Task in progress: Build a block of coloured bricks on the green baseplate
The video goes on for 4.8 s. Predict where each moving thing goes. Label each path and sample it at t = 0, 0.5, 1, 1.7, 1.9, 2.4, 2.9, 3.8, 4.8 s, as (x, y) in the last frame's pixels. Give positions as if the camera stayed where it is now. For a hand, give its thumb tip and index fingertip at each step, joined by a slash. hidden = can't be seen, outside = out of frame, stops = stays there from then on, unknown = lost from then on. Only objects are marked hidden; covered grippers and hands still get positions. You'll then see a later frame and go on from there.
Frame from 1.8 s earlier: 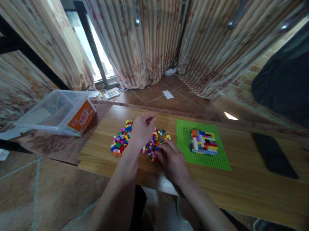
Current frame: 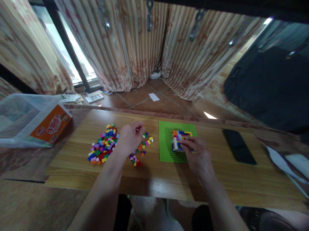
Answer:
small red brick: hidden hidden hidden hidden hidden (137, 165) (137, 165) (143, 155) (191, 142)
left hand: (143, 128)/(147, 129) (144, 129)/(147, 130) (144, 129)/(147, 130) (144, 129)/(148, 130) (144, 129)/(147, 130) (141, 129)/(144, 128) (125, 121)/(129, 118) (128, 121)/(131, 119) (133, 123)/(135, 121)
right hand: (182, 143)/(179, 143) (180, 144)/(177, 143) (180, 144)/(176, 144) (185, 139)/(187, 133) (180, 139)/(187, 131) (180, 140)/(185, 132) (151, 157)/(148, 153) (144, 158)/(143, 158) (192, 144)/(191, 140)

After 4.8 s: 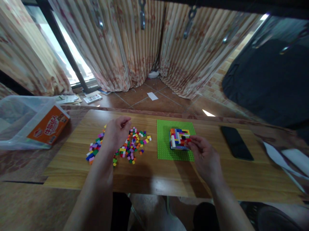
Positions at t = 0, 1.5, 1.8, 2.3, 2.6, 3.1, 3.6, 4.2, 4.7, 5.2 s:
small yellow brick: (149, 137) (149, 137) (149, 137) (149, 137) (149, 137) (151, 137) (159, 140) (173, 144) (193, 140) (184, 144)
small pink brick: hidden hidden hidden hidden hidden hidden (167, 142) (164, 142) (162, 143) (160, 142)
left hand: (131, 123)/(132, 120) (131, 123)/(133, 121) (130, 123)/(133, 121) (132, 127)/(135, 125) (144, 141)/(145, 141) (149, 139)/(150, 140) (169, 146)/(171, 142) (176, 146)/(173, 145) (165, 138)/(165, 135) (163, 141)/(164, 139)
right hand: (189, 142)/(188, 138) (179, 139)/(185, 132) (177, 139)/(184, 132) (176, 139)/(184, 132) (177, 138)/(185, 132) (200, 135)/(199, 131) (172, 146)/(169, 140) (173, 146)/(172, 146) (194, 140)/(193, 137) (184, 145)/(183, 143)

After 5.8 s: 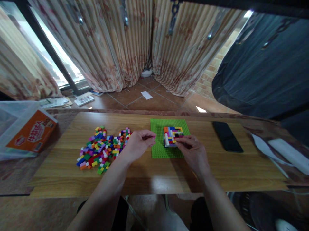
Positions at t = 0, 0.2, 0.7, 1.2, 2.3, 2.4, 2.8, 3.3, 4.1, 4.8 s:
small yellow brick: hidden hidden hidden hidden (142, 138) (142, 138) (143, 138) (144, 138) (142, 141) (159, 141)
left hand: (155, 141)/(157, 138) (155, 141)/(157, 139) (156, 141)/(158, 139) (145, 139)/(149, 142) (127, 132)/(133, 134) (129, 133)/(134, 135) (136, 135)/(140, 137) (143, 138)/(144, 141) (144, 140)/(146, 140) (146, 139)/(147, 140)
right hand: (176, 142)/(175, 141) (176, 142)/(174, 141) (176, 143)/(172, 143) (188, 140)/(183, 137) (146, 142)/(141, 137) (144, 140)/(140, 136) (144, 138)/(138, 137) (146, 141)/(142, 133) (143, 142)/(139, 139) (184, 141)/(181, 142)

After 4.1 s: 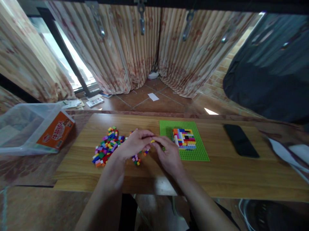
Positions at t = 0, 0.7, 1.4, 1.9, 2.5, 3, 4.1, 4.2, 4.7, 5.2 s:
small yellow brick: (153, 141) (170, 143) (185, 144) (182, 144) hidden hidden hidden hidden hidden hidden
left hand: (155, 140)/(156, 141) (157, 140)/(157, 141) (157, 140)/(156, 142) (157, 140)/(157, 143) (156, 140)/(156, 144) (165, 147)/(165, 151) (127, 118)/(129, 118) stops
right hand: (154, 143)/(150, 139) (194, 143)/(192, 144) (188, 145)/(187, 145) (184, 145)/(182, 145) (182, 144)/(183, 145) (181, 145)/(182, 147) (156, 151)/(151, 147) (153, 148)/(148, 144) (147, 145)/(143, 144) (154, 146)/(151, 147)

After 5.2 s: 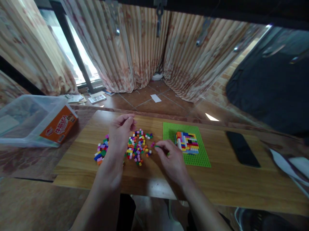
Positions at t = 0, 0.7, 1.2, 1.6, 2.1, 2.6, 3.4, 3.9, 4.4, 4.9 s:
green baseplate with brick block: (185, 144) (185, 144) (185, 144) (185, 144) (185, 144) (188, 151) (179, 151) stops
small orange brick: (156, 146) (191, 147) (189, 146) (187, 147) hidden hidden hidden hidden hidden hidden
left hand: (134, 118)/(135, 117) (139, 119)/(140, 118) (138, 120)/(139, 118) (141, 121)/(141, 119) (168, 142)/(168, 139) (182, 154)/(177, 137) (146, 137)/(152, 136) (145, 136)/(148, 132) (150, 138)/(151, 138) (150, 141)/(150, 142)
right hand: (158, 148)/(155, 149) (191, 151)/(190, 150) (191, 151)/(188, 150) (189, 151)/(185, 150) (199, 138)/(196, 130) (201, 139)/(194, 140) (183, 144)/(187, 141) (181, 142)/(186, 139) stops

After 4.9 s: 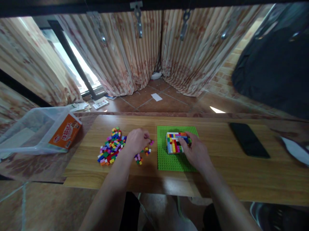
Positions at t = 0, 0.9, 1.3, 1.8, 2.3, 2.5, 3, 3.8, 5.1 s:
small dark green brick: hidden (148, 140) (149, 140) (157, 136) (169, 142) stops
left hand: (149, 140)/(149, 141) (147, 142)/(149, 140) (148, 140)/(149, 141) (155, 139)/(161, 139) (167, 144)/(172, 145) (167, 145)/(172, 145) (167, 143)/(170, 142) (168, 144)/(168, 140) (155, 136)/(156, 135)

